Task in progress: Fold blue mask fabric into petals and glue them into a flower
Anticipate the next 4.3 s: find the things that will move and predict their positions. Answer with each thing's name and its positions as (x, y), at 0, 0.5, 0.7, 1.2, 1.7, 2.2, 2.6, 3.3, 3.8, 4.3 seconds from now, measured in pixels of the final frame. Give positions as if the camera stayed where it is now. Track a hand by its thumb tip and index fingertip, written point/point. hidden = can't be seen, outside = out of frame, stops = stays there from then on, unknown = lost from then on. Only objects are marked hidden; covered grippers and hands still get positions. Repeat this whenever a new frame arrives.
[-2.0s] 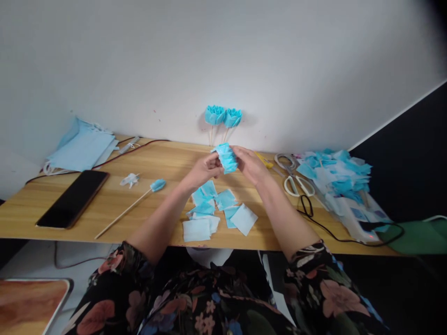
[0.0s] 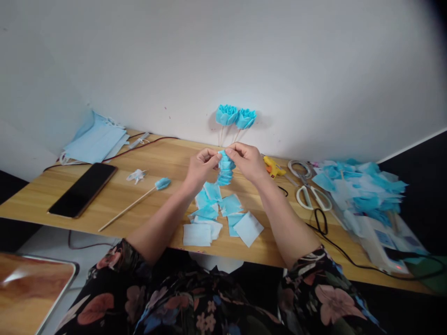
right hand: (224, 148)/(228, 159) (223, 151)/(229, 158) (225, 150)/(231, 158) (222, 152)/(227, 160) (225, 151)/(218, 154) (228, 152)/(226, 147) (243, 134)/(239, 148) (235, 143)/(230, 141) (224, 154)/(232, 160) (221, 154)/(225, 159)

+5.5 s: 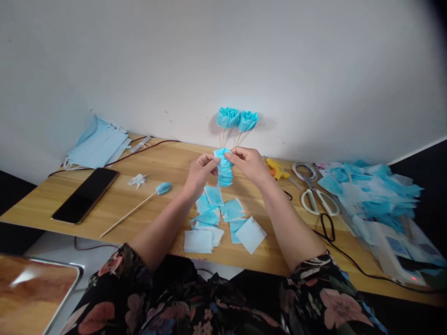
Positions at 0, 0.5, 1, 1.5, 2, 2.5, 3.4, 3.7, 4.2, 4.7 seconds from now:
left hand: (222, 159)/(216, 165) (220, 155)/(216, 165) (228, 164)/(222, 169) (219, 158)/(215, 166) (221, 159)/(215, 165) (214, 151)/(213, 164) (218, 157)/(211, 166) (217, 154)/(211, 166) (216, 153)/(217, 165) (220, 157)/(214, 169)

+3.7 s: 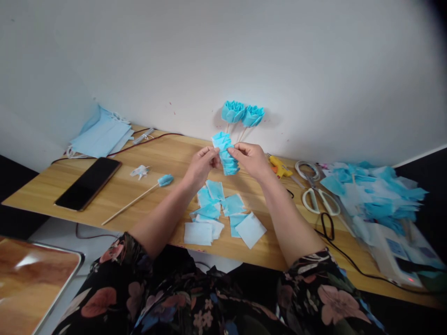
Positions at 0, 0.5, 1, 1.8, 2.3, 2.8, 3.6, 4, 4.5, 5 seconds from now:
left hand: (221, 147)/(215, 159) (221, 146)/(220, 159) (224, 151)/(217, 162) (231, 154)/(224, 162) (227, 153)/(220, 161) (221, 149)/(214, 158) (226, 155)/(221, 161) (224, 153)/(218, 160) (227, 151)/(221, 163) (230, 154)/(221, 163)
right hand: (227, 149)/(236, 159) (230, 148)/(238, 158) (227, 149)/(230, 154) (230, 149)/(237, 156) (225, 155)/(230, 161) (225, 154)/(230, 161) (227, 153)/(235, 160) (235, 142)/(236, 157) (233, 146)/(237, 157) (235, 150)/(238, 159)

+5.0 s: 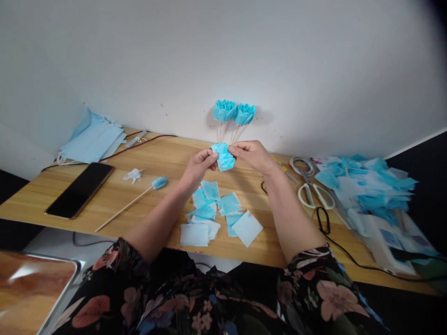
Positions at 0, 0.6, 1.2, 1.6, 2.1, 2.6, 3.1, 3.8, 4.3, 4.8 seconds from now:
strip of blue fabric petals: (223, 156) (221, 155) (223, 155) (218, 150) (220, 146) (213, 145) (218, 146) (218, 148) (218, 149) (221, 151)
left hand: (221, 153)/(215, 163) (220, 150)/(213, 162) (222, 152)/(216, 162) (218, 150)/(212, 158) (219, 149)/(214, 159) (213, 146)/(207, 157) (214, 145)/(212, 159) (218, 153)/(212, 160) (218, 154)/(212, 161) (219, 157)/(213, 164)

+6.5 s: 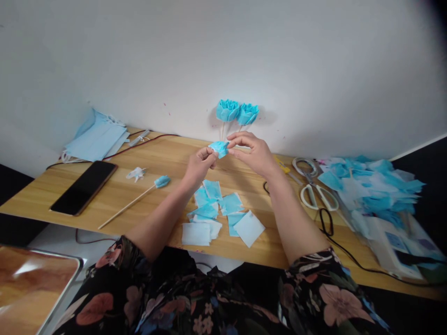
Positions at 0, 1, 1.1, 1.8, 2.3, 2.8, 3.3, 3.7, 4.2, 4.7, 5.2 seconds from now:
strip of blue fabric petals: (219, 149) (218, 149) (218, 149) (222, 146) (216, 146) (214, 158) (209, 155) stops
blue and white mask fabric square: (212, 189) (212, 189) (212, 189) (212, 189) (212, 189) (212, 189) (212, 189) (212, 189) (213, 190) (232, 169) (234, 176)
left hand: (219, 154)/(213, 160) (217, 154)/(214, 160) (217, 154)/(213, 161) (222, 152)/(216, 159) (206, 139)/(214, 145) (204, 142)/(202, 141) (211, 149)/(207, 140) (216, 154)/(215, 147) (222, 160)/(223, 155) (222, 156)/(224, 154) (230, 174)/(235, 159)
right hand: (229, 151)/(228, 149) (226, 152)/(226, 153) (226, 152)/(226, 153) (226, 151)/(224, 132) (231, 155)/(224, 140) (225, 164)/(220, 157) (233, 150)/(227, 149) (227, 175)/(228, 177) (219, 190)/(214, 192) (242, 170)/(244, 171) (243, 168)/(235, 165)

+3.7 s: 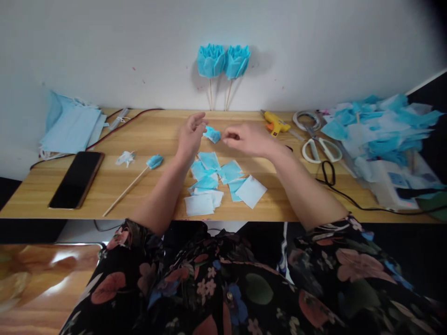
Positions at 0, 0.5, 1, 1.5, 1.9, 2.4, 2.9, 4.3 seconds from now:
blue and white mask fabric square: (208, 161) (210, 162) (227, 135) (229, 143) (238, 132) (232, 131) (234, 137) (234, 136)
left hand: (207, 121)/(204, 115) (215, 128)/(215, 122) (214, 122)/(216, 120) (225, 141)/(229, 123) (229, 128)/(224, 116) (229, 131)/(224, 137) (230, 133)/(222, 140) (232, 131)/(227, 138)
right hand: (222, 143)/(224, 145) (216, 160)/(212, 164) (237, 134)/(241, 135) (238, 131)/(229, 131) (243, 129)/(242, 120) (237, 135)/(232, 124) (236, 133)/(237, 129) (239, 129)/(243, 134)

